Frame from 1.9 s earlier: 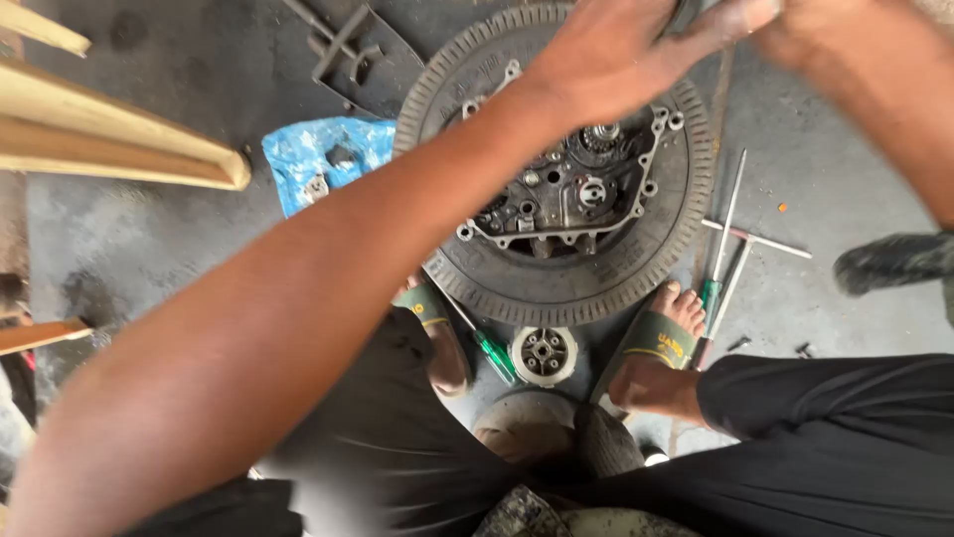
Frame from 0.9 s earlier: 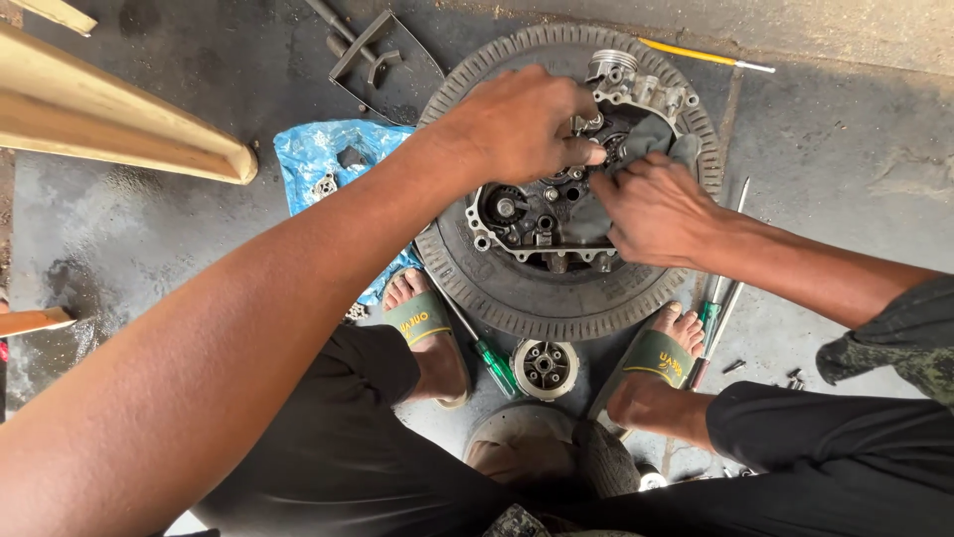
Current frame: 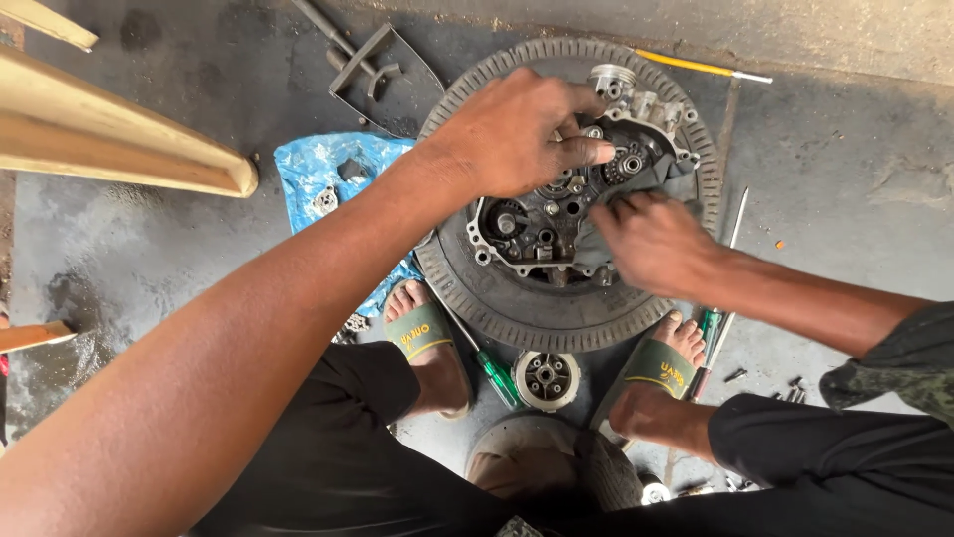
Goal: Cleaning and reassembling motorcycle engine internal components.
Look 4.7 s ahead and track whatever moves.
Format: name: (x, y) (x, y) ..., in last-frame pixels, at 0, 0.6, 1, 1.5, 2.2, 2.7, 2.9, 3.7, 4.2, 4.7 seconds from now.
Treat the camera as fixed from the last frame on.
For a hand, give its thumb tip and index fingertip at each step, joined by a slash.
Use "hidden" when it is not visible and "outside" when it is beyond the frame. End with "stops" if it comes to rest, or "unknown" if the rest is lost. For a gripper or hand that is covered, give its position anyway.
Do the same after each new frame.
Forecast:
grey cleaning rag: (641, 197) (593, 218) (621, 218) (571, 146) (530, 146) (548, 158) (540, 148) (692, 133) (719, 131) (569, 136)
left hand: (607, 156)/(597, 108) (617, 141)/(603, 98) (592, 126)/(574, 96) (488, 175)/(488, 150) (479, 197)/(510, 141) (501, 168)/(498, 147) (500, 170)/(498, 140) (508, 169)/(510, 139) stops
right hand: (634, 235)/(616, 211) (621, 237)/(594, 203) (624, 173)/(616, 167) (535, 186)/(505, 181) (512, 203)/(520, 184) (583, 148)/(550, 145) (541, 185)/(533, 141) (748, 115)/(738, 86) (729, 50)/(739, 46) (565, 131)/(572, 83)

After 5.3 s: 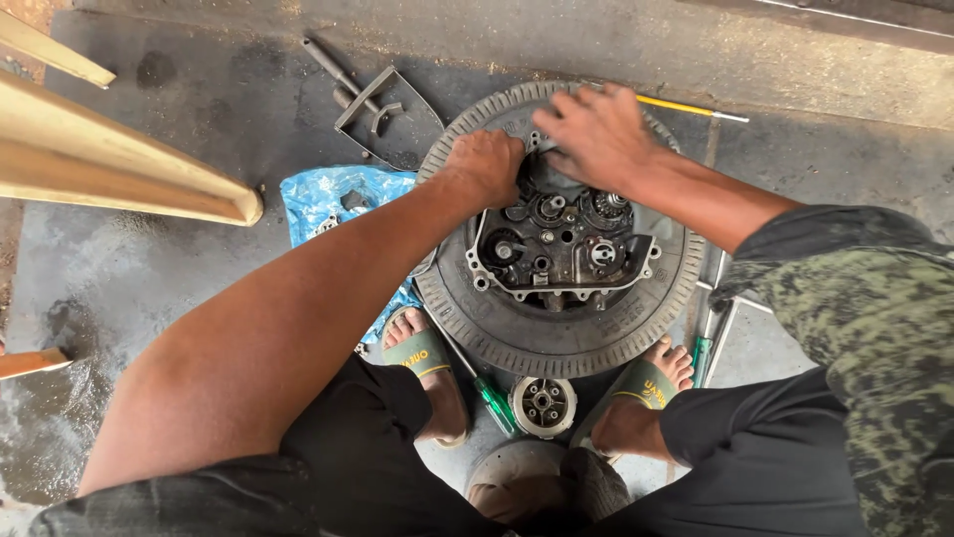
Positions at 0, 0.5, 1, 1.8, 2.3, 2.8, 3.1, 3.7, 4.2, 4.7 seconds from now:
grey cleaning rag: (555, 170) (683, 205) (671, 114) (641, 216) (610, 239) (567, 280) (564, 284) (557, 260) (520, 295) (513, 298)
left hand: (510, 188)/(504, 160) (510, 192)/(517, 156) (504, 190)/(505, 164) (499, 189)/(512, 163) (500, 191)/(517, 163) (501, 189)/(516, 163) (503, 191)/(518, 158) stops
right hand: (551, 167)/(550, 122) (636, 184)/(659, 127) (696, 101)/(701, 88) (674, 237)/(645, 210) (603, 249)/(595, 237) (606, 278)/(565, 261) (609, 286)/(559, 266) (579, 277)/(548, 248) (541, 321)/(523, 283) (555, 322)/(518, 281)

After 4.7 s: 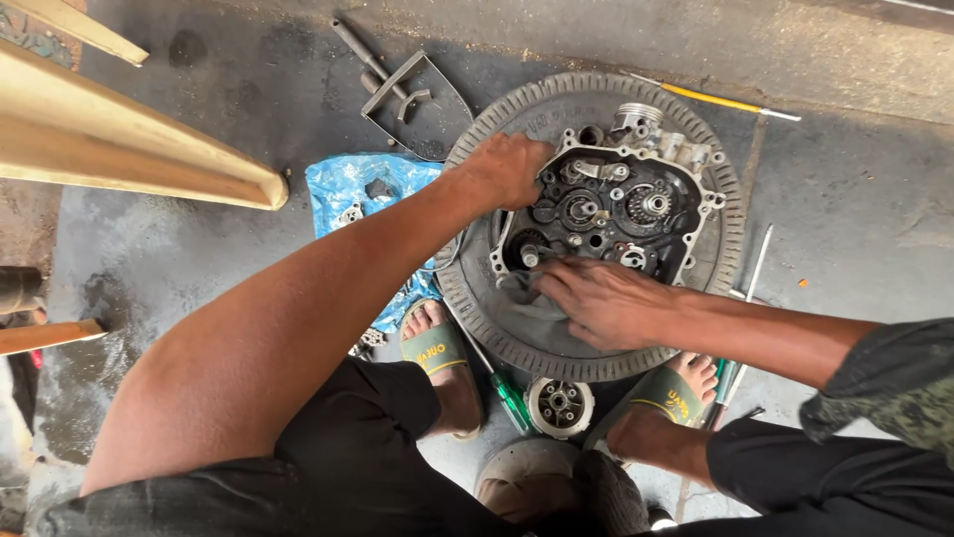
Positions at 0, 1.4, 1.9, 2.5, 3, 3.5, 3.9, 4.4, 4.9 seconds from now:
grey cleaning rag: (534, 301) (560, 261) (558, 279) (512, 208) (499, 231) (727, 232) (507, 275) (498, 275) (532, 239)
open engine crankcase: (604, 219) (606, 216) (608, 225) (617, 228) (605, 217) (597, 217) (609, 196) (623, 211) (632, 209)
left hand: (527, 191)/(544, 155) (541, 195)/(547, 157) (540, 193)/(537, 171) (511, 183)/(535, 169) (510, 172)/(535, 155) (538, 180)/(530, 171) (530, 163)/(531, 135) (506, 177)/(542, 148) (528, 162)/(542, 154)
right hand: (576, 327)/(539, 284) (584, 296)/(553, 248) (598, 286)/(565, 256) (511, 234)/(562, 245) (494, 229)/(525, 247) (743, 246)/(708, 227) (478, 309)/(502, 282) (466, 298)/(523, 238) (476, 268)/(523, 214)

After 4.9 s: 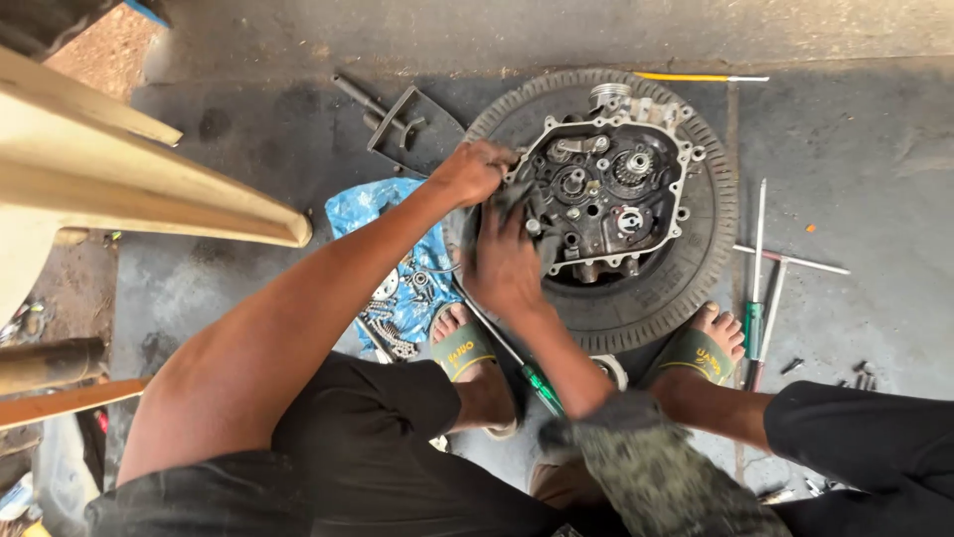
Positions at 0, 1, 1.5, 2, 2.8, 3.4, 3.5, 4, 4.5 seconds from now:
grey cleaning rag: (514, 227) (466, 237) (543, 311) (626, 123) (585, 116) (581, 118) (582, 120) (576, 133) (725, 52)
open engine crankcase: (602, 191) (586, 201) (589, 182) (589, 182) (584, 193) (581, 191) (581, 192) (580, 199) (579, 188)
left hand: (503, 164)/(515, 157) (464, 248)/(468, 225) (530, 303)/(512, 296) (515, 144)/(534, 132) (525, 197)/(540, 152) (528, 196)/(543, 171) (525, 196)/(539, 178) (510, 204)/(531, 193) (515, 217)/(553, 151)
right hand: (468, 259)/(503, 207) (467, 273)/(479, 205) (557, 260)/(560, 231) (690, 120)/(693, 105) (593, 195)/(575, 135) (583, 200)/(585, 157) (586, 201)/(587, 164) (590, 197)/(586, 171) (749, 14)/(764, 18)

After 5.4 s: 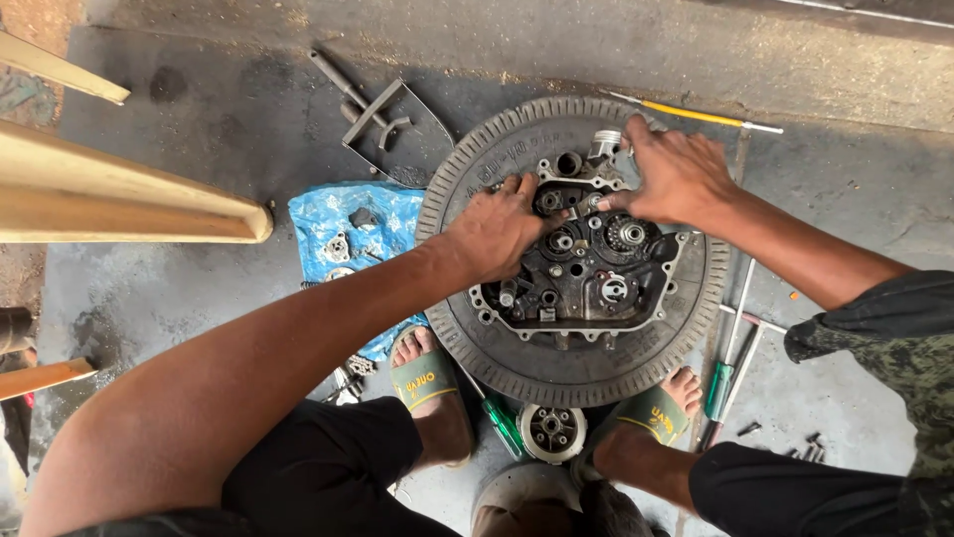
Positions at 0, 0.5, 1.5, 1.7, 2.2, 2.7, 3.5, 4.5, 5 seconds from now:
grey cleaning rag: (656, 142) (680, 143) (672, 178) (614, 164) (608, 171) (611, 213) (575, 221) (638, 223) (664, 193)
open engine crankcase: (581, 248) (592, 244) (580, 242) (577, 246) (582, 245) (579, 244) (578, 245) (588, 259) (594, 263)
left hand: (511, 262)/(568, 214) (498, 252)/(563, 212) (499, 239)/(556, 187) (505, 246)/(556, 191) (503, 236)/(528, 211) (510, 251)/(553, 199) (501, 247)/(526, 212) (516, 249)/(575, 205) (523, 240)/(578, 208)
right hand: (608, 213)/(640, 140) (629, 135)/(642, 127) (703, 224)/(657, 190) (614, 223)/(586, 183) (566, 258)/(557, 217) (567, 200)/(565, 178) (560, 239)/(552, 159) (710, 216)/(706, 182) (715, 213)/(744, 204)

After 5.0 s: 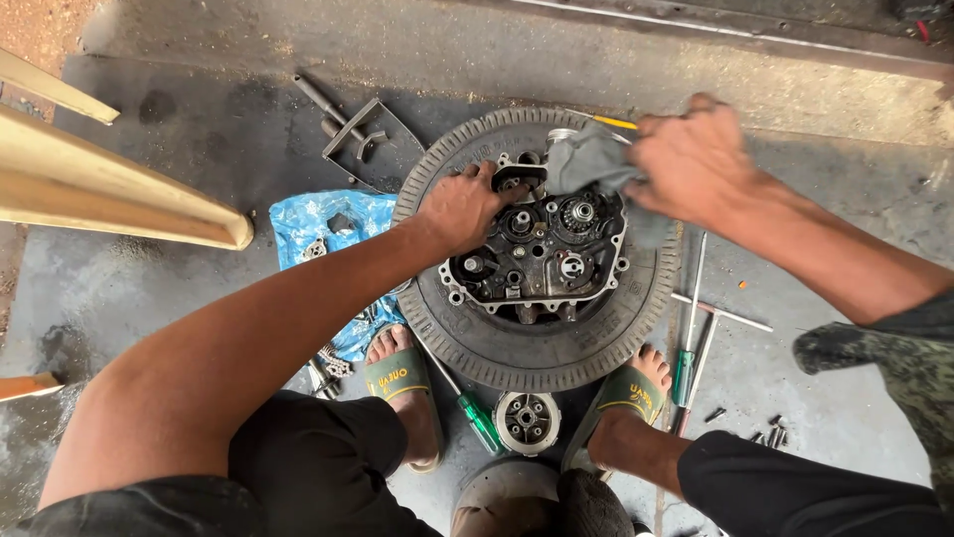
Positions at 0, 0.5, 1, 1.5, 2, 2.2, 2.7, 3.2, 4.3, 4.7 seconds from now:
grey cleaning rag: (599, 167) (598, 168) (603, 186) (734, 134) (651, 173) (652, 179) (677, 167) (576, 135) (665, 104) (513, 158)
left hand: (478, 218)/(527, 188) (480, 218)/(528, 183) (484, 223)/(529, 181) (485, 226)/(531, 180) (484, 232)/(528, 187) (485, 230)/(529, 184) (484, 232)/(527, 185) (482, 231)/(527, 185) (583, 157)/(586, 90) (540, 68)/(516, 58)
right hand: (643, 182)/(666, 173) (646, 257)/(589, 187) (631, 235)/(602, 181) (751, 108)/(770, 89) (626, 137)/(617, 127) (577, 158)/(581, 148) (678, 107)/(676, 110) (594, 124)/(592, 118) unknown

